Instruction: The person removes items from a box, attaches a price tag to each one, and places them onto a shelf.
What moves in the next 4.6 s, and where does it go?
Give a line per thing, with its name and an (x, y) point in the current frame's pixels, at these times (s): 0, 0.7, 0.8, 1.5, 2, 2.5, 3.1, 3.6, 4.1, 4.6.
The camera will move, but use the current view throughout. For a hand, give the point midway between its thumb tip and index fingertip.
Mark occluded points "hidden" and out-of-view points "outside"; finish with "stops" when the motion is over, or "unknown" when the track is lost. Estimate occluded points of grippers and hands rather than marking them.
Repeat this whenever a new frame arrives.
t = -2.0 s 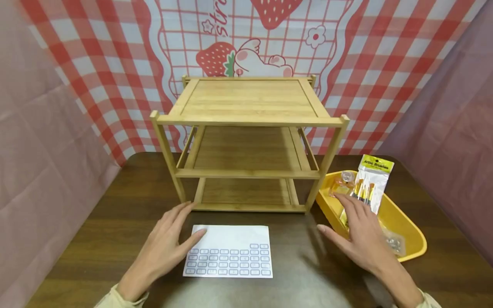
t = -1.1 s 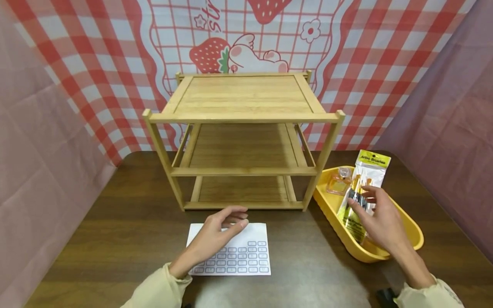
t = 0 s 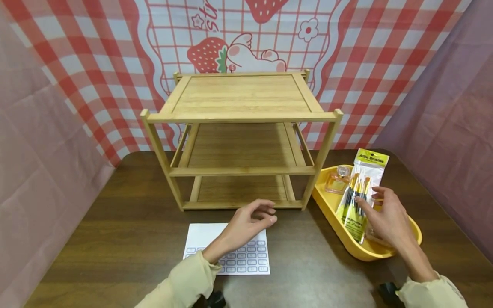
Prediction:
left hand: (279, 210) (297, 210) (299, 209) (311, 210) (317, 208) (322, 207) (327, 208) (330, 209) stops

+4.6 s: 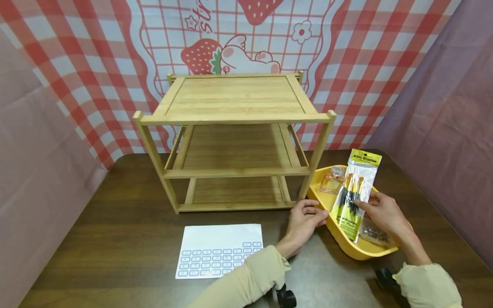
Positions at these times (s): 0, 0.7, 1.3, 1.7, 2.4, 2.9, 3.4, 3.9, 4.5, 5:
yellow and clear pack of artist brushes: (354, 195) (354, 195) (355, 195) (355, 194) (358, 190) (362, 185) (369, 179) (372, 176) (368, 177) (363, 182)
right hand: (363, 199) (363, 198) (363, 198) (365, 197) (366, 194) (370, 190) (376, 186) (380, 183) (376, 185) (370, 191)

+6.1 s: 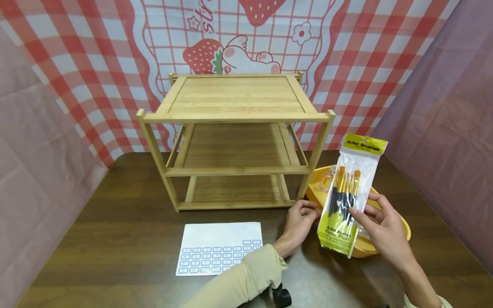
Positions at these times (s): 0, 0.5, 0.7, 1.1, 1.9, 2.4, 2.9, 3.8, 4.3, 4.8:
yellow and clear pack of artist brushes: (347, 195) (342, 202) (341, 206) (336, 213) (323, 224) (315, 230) (308, 237) (300, 245) (296, 249) (296, 252)
left hand: (322, 209) (318, 211) (315, 211) (306, 208) (286, 204) (277, 203) (270, 202) (257, 202) (248, 203) (240, 204)
right hand: (357, 203) (351, 211) (350, 215) (345, 221) (333, 230) (325, 236) (318, 238) (309, 246) (306, 248) (304, 248)

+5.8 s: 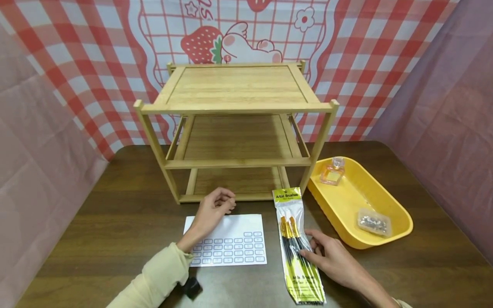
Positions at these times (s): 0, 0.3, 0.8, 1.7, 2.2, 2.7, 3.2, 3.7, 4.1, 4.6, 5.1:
left hand: (239, 198) (238, 198) (236, 197) (224, 198) (211, 201) (204, 201) (195, 207) (196, 212) (197, 213) (196, 216) (196, 217)
right hand: (303, 240) (303, 241) (304, 241) (307, 234) (302, 225) (293, 218) (283, 216) (274, 214) (268, 214) (262, 214) (261, 215)

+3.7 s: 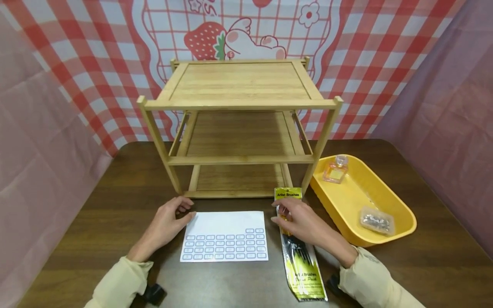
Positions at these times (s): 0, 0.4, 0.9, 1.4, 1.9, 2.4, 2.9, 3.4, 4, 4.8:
white sheet of blue-bordered price labels: (225, 235) (225, 235) (225, 235) (226, 235) (226, 234) (225, 234) (223, 232) (224, 230) (225, 227) (229, 225)
right hand: (276, 211) (269, 211) (264, 212) (263, 212) (263, 213) (263, 212) (260, 210) (263, 209) (265, 207) (267, 203)

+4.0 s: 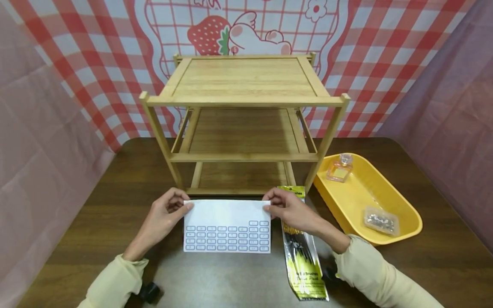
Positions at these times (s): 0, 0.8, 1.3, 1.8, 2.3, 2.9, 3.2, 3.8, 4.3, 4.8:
white sheet of blue-bordered price labels: (227, 226) (232, 223) (235, 222) (230, 224) (231, 226) (235, 223) stops
left hand: (196, 201) (205, 197) (236, 201) (253, 206) (250, 204) (254, 199) stops
right hand: (268, 206) (270, 202) (264, 202) (262, 201) (261, 202) (259, 213) stops

